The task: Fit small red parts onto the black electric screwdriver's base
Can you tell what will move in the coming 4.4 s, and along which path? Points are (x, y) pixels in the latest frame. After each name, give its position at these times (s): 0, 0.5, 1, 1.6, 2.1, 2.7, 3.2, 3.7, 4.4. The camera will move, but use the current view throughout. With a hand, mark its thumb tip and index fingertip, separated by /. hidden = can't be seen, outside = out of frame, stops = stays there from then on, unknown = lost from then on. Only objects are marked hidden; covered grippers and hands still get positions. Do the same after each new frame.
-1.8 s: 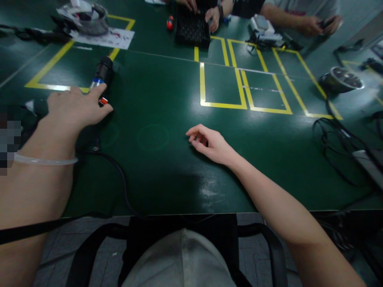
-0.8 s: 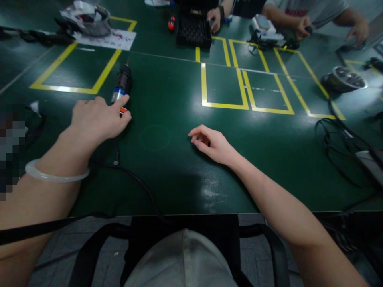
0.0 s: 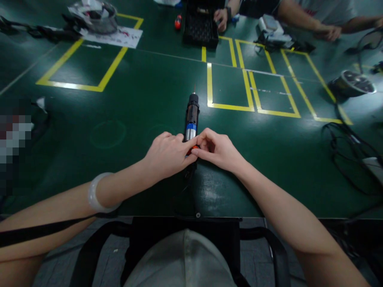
small red switch part: (196, 148) (198, 149) (203, 146) (203, 149) (199, 153) stops
left hand: (197, 151)/(194, 144) (201, 158)/(196, 139) (200, 160)/(200, 135) (200, 161)/(200, 136) (199, 161)/(201, 136) (200, 160)/(201, 136) (199, 160)/(200, 136) (199, 160)/(201, 136) (200, 155)/(198, 138)
right hand: (192, 152)/(201, 148) (197, 152)/(199, 149) (204, 142)/(206, 142) (206, 149)/(204, 146) (202, 157)/(202, 150) (200, 157)/(203, 152) (200, 156)/(203, 151) (201, 157)/(203, 151) (199, 151)/(203, 152)

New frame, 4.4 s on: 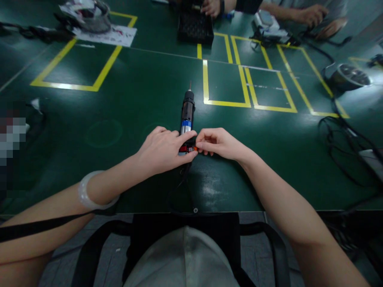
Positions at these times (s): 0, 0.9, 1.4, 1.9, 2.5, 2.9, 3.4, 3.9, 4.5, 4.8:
black electric screwdriver: (186, 128) hidden hidden (95, 77) (185, 123) (193, 125) stops
small red switch part: (194, 148) hidden hidden (103, 95) (193, 143) (201, 155) (203, 156) (203, 155) (206, 150) (200, 148)
right hand: (195, 147)/(199, 148) (200, 137)/(203, 138) (200, 138)/(202, 140) (200, 138)/(200, 140) (197, 141)/(200, 139) (200, 157)/(197, 145) (206, 152)/(203, 148) (211, 158)/(201, 154) (209, 154)/(206, 150) (202, 152)/(201, 151)

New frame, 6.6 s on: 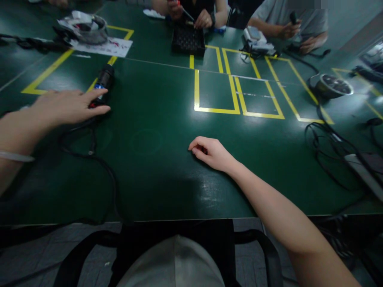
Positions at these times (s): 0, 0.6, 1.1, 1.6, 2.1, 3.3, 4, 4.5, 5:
black electric screwdriver: (99, 88) (119, 103) (137, 116) (182, 132) (182, 132) (181, 131) (138, 110) (75, 84) (77, 86)
small red switch part: hidden hidden (150, 133) (188, 153) (191, 153) (187, 152) (141, 131) (82, 103) (95, 105)
right hand: (195, 151)/(190, 153) (195, 151)/(190, 153) (195, 149)/(190, 150) (191, 158)/(188, 153) (195, 156)/(196, 154) (191, 156)/(190, 153) (195, 153)/(191, 146) (194, 153)/(189, 145) (194, 153)/(189, 147)

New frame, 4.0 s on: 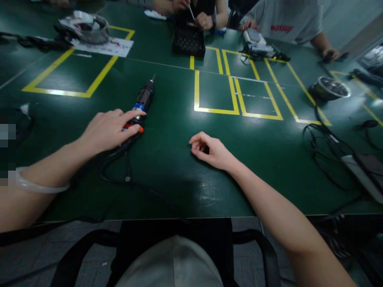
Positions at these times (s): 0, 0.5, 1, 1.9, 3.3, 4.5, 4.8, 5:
black electric screwdriver: (138, 109) (76, 83) (77, 85) (177, 129) (183, 136) (175, 136) (131, 119) (103, 102)
small red switch part: (141, 130) (82, 102) (95, 104) (183, 144) (192, 161) (177, 161) (133, 140) (108, 119)
left hand: (140, 126)/(142, 113) (84, 95)/(80, 89) (103, 109)/(91, 94) (184, 148)/(183, 136) (184, 145)/(191, 137) (179, 157)/(181, 139) (135, 134)/(136, 119) (107, 112)/(107, 98)
right hand: (194, 152)/(191, 146) (193, 152)/(188, 144) (193, 153)/(188, 146) (196, 150)/(191, 146) (191, 167)/(188, 166) (192, 163)/(196, 158) stops

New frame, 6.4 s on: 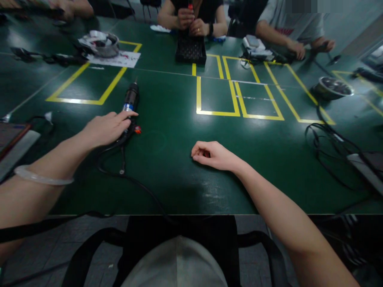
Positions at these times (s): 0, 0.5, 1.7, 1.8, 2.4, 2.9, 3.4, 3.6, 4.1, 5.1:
black electric screwdriver: (128, 109) (186, 131) (186, 133) (186, 133) (186, 133) (186, 133) (185, 134) (184, 133) (137, 111) (95, 93)
small red switch part: (138, 129) (195, 146) (196, 154) (196, 154) (192, 154) (191, 153) (191, 154) (188, 155) (139, 130) (102, 107)
left hand: (130, 120)/(135, 113) (192, 146)/(193, 136) (188, 144)/(192, 138) (188, 144)/(192, 138) (187, 145)/(192, 138) (187, 145)/(192, 138) (189, 151)/(192, 137) (185, 150)/(189, 137) (137, 123)/(141, 114) (103, 101)/(97, 95)
right hand: (194, 159)/(194, 159) (201, 151)/(197, 142) (200, 157)/(200, 155) (199, 158)/(199, 156) (196, 158)/(195, 158) (196, 157)/(193, 159) (202, 159)/(196, 157) (199, 156)/(196, 152) (199, 152)/(195, 145) (199, 153)/(192, 146)

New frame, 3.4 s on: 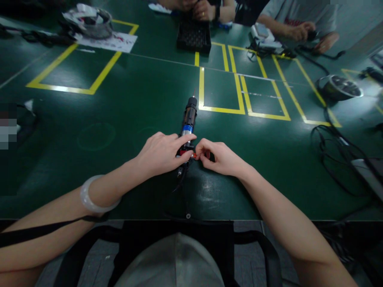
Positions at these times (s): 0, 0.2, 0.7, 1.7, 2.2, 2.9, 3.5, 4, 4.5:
black electric screwdriver: (187, 132) (186, 131) (133, 104) (85, 80) (85, 80) (140, 109) (189, 136) (188, 136) (190, 138)
small red switch part: (193, 155) (189, 155) (136, 125) (94, 97) (106, 106) (149, 120) (198, 147) (198, 147) (202, 147)
left hand: (190, 151)/(194, 136) (186, 150)/(191, 136) (133, 118)/(137, 107) (94, 90)/(88, 82) (94, 90)/(90, 85) (142, 122)/(148, 114) (191, 153)/(195, 142) (189, 152)/(194, 139) (194, 155)/(197, 141)
right hand: (204, 160)/(199, 159) (201, 158)/(198, 154) (202, 153)/(197, 145) (201, 154)/(195, 146) (201, 154)/(194, 147) (200, 154)/(194, 147) (204, 150)/(202, 145) (200, 149)/(199, 147) (203, 152)/(201, 145)

